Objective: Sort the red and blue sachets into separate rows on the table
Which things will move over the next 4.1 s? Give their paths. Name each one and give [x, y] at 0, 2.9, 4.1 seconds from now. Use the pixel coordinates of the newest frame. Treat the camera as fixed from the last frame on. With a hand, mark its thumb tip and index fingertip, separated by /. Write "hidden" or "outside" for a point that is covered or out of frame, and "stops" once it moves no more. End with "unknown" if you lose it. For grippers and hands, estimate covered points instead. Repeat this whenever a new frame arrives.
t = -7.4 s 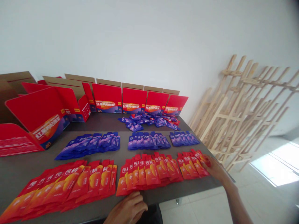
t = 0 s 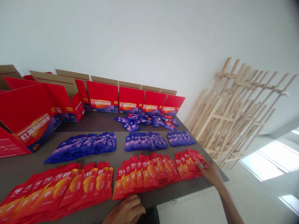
small bunch of red sachets: [200, 161] [137, 210] [168, 193]
left hand: [140, 214]/[142, 218] [127, 188]/[144, 195] [150, 208]/[153, 184]
right hand: [197, 162]/[201, 160] [137, 215]/[136, 213] [169, 200]/[168, 178]

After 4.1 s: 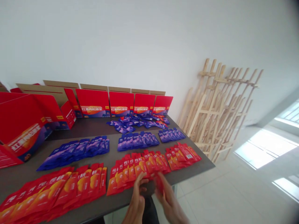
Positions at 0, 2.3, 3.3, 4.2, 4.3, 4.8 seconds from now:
small bunch of red sachets: [158, 183] hidden hidden [167, 180] [182, 166] [153, 199]
red sachet: [186, 152] [190, 153] stops
right hand: [158, 189]/[158, 170] [193, 151]/[192, 152] [177, 149]/[173, 145] [169, 188]/[171, 169] [181, 174]/[182, 162] [155, 202]/[153, 192]

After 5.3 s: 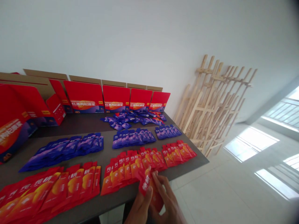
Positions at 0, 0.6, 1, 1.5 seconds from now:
small bunch of red sachets: [150, 187] [184, 151] stops
left hand: [148, 186]/[151, 174] [146, 191]/[150, 168] [147, 192]/[153, 173] [148, 194]/[156, 177]
right hand: [153, 199]/[155, 173] [181, 151]/[182, 146] [177, 152]/[180, 147] [174, 154]/[177, 146]

